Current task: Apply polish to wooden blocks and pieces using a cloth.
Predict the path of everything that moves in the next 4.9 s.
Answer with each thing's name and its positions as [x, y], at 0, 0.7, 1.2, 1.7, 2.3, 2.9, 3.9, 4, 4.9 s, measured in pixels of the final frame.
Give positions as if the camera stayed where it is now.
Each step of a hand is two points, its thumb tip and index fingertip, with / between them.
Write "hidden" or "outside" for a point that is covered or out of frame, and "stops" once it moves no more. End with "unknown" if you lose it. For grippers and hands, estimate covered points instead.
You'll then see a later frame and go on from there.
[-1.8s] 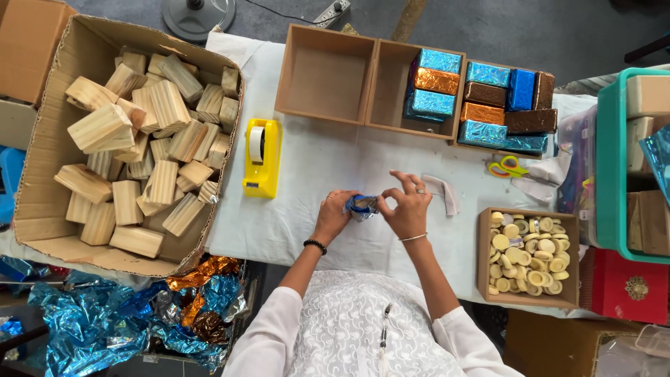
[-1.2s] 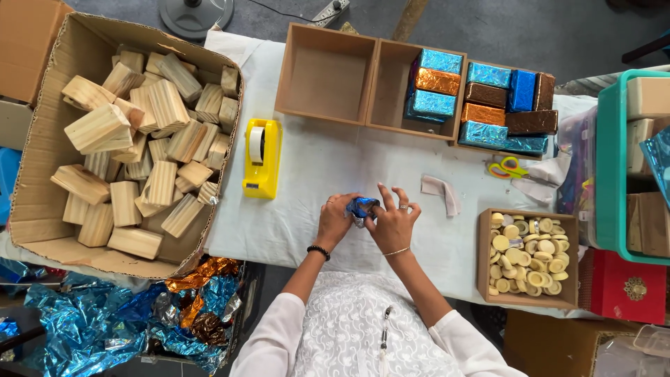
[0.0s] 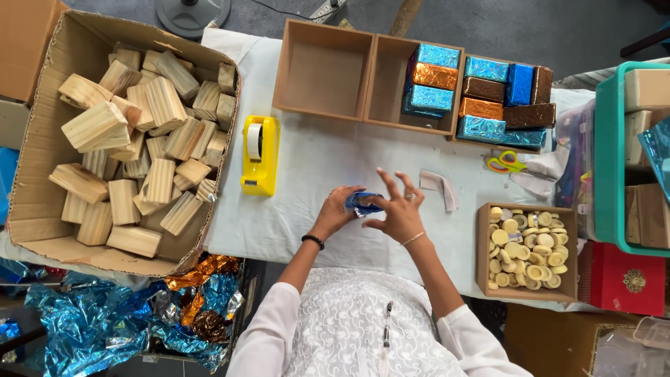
left hand: [363, 213]/[364, 188] [365, 213]/[364, 192] [362, 202]/[360, 190] [358, 196]/[359, 189] [333, 187]/[353, 179] [351, 190]/[358, 183] [358, 193]/[359, 186] stops
right hand: [364, 225]/[368, 206] [375, 187]/[376, 179] [361, 204]/[363, 189] [363, 195]/[363, 185] [365, 191]/[363, 186] [363, 191]/[364, 187] [395, 182]/[379, 177] [375, 199]/[375, 186] [371, 198]/[377, 191]

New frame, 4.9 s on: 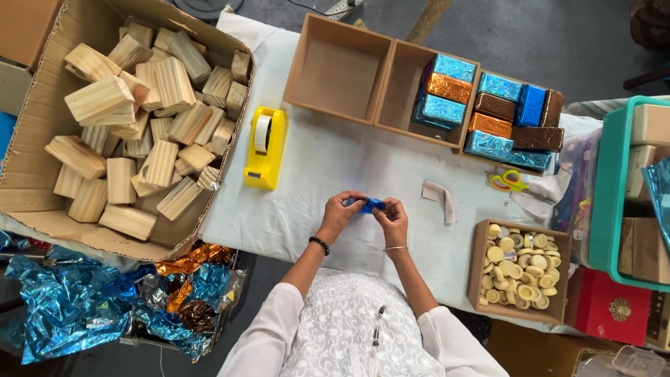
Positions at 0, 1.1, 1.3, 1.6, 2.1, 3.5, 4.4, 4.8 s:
right hand: [375, 209]/[382, 202] [375, 206]/[374, 198] [374, 207]/[374, 200] [373, 207]/[374, 200] [377, 205]/[374, 197] [371, 205]/[374, 202] [388, 221]/[372, 208] [387, 227]/[371, 211]

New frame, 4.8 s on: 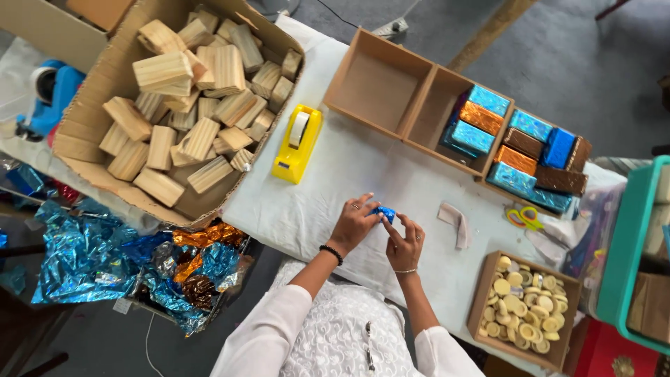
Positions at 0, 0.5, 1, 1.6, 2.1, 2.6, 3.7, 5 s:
dark blue foil-wrapped block: [383, 214] [384, 218] [379, 220] [385, 223] [381, 228] stops
left hand: [379, 218]/[377, 216] [377, 230]/[381, 213] [355, 238]/[381, 221] [355, 244]/[383, 226] [345, 241]/[376, 228] [355, 235]/[379, 225] [356, 229]/[377, 231] [361, 238]/[393, 230]
right hand: [395, 236]/[383, 218] [317, 193]/[310, 183] [303, 166]/[303, 160] [298, 179]/[298, 184] [292, 181]/[296, 184] [349, 200]/[337, 189] [411, 264]/[386, 225] [367, 264]/[396, 235]

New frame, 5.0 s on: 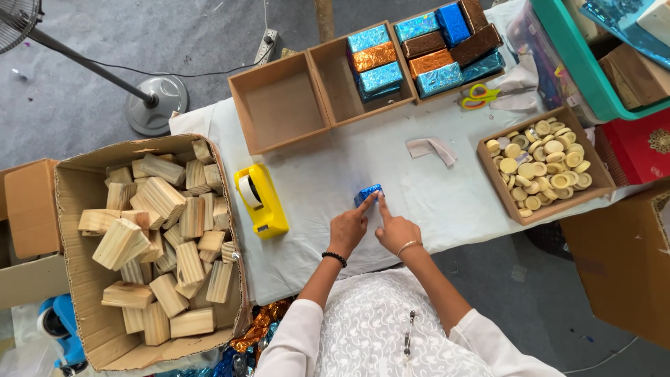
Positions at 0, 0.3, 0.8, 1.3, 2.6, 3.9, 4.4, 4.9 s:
dark blue foil-wrapped block: [368, 196] [368, 196] [380, 222] [380, 224] [370, 91] [385, 91] [384, 108] [384, 108]
left hand: [361, 217]/[375, 191] [362, 218]/[374, 191] [314, 227]/[317, 219] [358, 227]/[374, 206] [375, 76]/[354, 84] [389, 103]/[382, 78] [361, 110]/[341, 96] [393, 143]/[397, 129]
right hand: [381, 232]/[383, 192] [378, 225]/[386, 188] [410, 211]/[410, 198] [430, 201]/[422, 211] [431, 191]/[422, 204] stops

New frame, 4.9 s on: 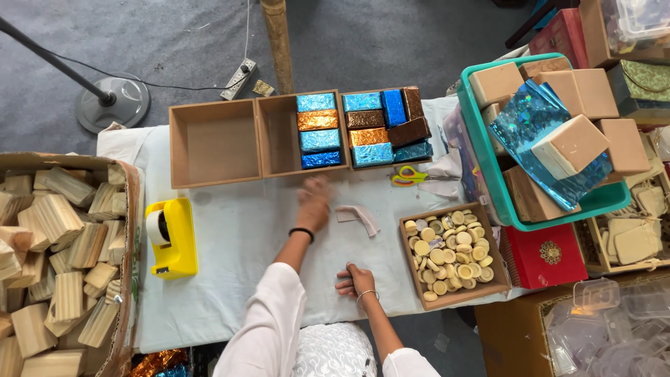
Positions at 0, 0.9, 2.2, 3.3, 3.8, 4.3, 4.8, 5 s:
small pale pink cloth: [358, 216] [358, 216] [364, 246] [358, 256] [356, 269] [355, 277] [341, 271] [297, 266]
pair of bare wooden blocks: [109, 283] [109, 283] [109, 283] [120, 308] [124, 302] [113, 303] [150, 308] [231, 298]
left hand: [324, 203]/[330, 190] [194, 326]/[198, 315] [117, 328]/[115, 323] [131, 324]/[112, 303] [134, 321]/[115, 299] [123, 315]/[103, 296] [103, 318]/[132, 285] [200, 289]/[230, 269]
right hand: [349, 263]/[339, 275] [357, 258]/[344, 275] [349, 257]/[358, 264] [343, 269]/[352, 278] [341, 284]/[351, 292] [341, 292]/[351, 299] [337, 295]/[338, 282] [292, 293]/[285, 271]

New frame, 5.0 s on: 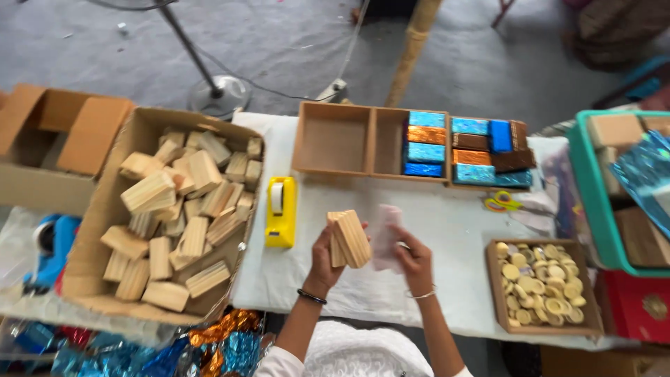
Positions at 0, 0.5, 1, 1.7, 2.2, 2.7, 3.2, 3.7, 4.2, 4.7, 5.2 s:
small pale pink cloth: [387, 237] [389, 211] [383, 207] [355, 232] [365, 212] [386, 209] [383, 214] [382, 219] [378, 210] [401, 214] [397, 219]
pair of bare wooden blocks: [348, 239] [380, 250] [384, 256] [359, 225] [373, 249] [389, 276] [378, 250] [366, 224] [389, 251] [383, 231] [382, 236]
left hand: [327, 222]/[350, 214] [366, 232]/[390, 226] [372, 233]/[390, 235] [344, 220]/[364, 215] [357, 229]/[372, 225] [374, 239]/[383, 227] [393, 225]/[386, 210] [349, 209]/[359, 203] [387, 220]/[377, 217] [371, 226]/[388, 227] [370, 231]/[384, 226]
right hand: [396, 249]/[394, 229] [393, 224]/[402, 199] [394, 207]/[381, 206] [362, 251]/[366, 221] [369, 223]/[374, 199] [380, 221]/[381, 197] [375, 246]/[386, 214] [369, 261]/[379, 230] [391, 222]/[384, 215] [400, 235]/[409, 215] [403, 231]/[402, 212]

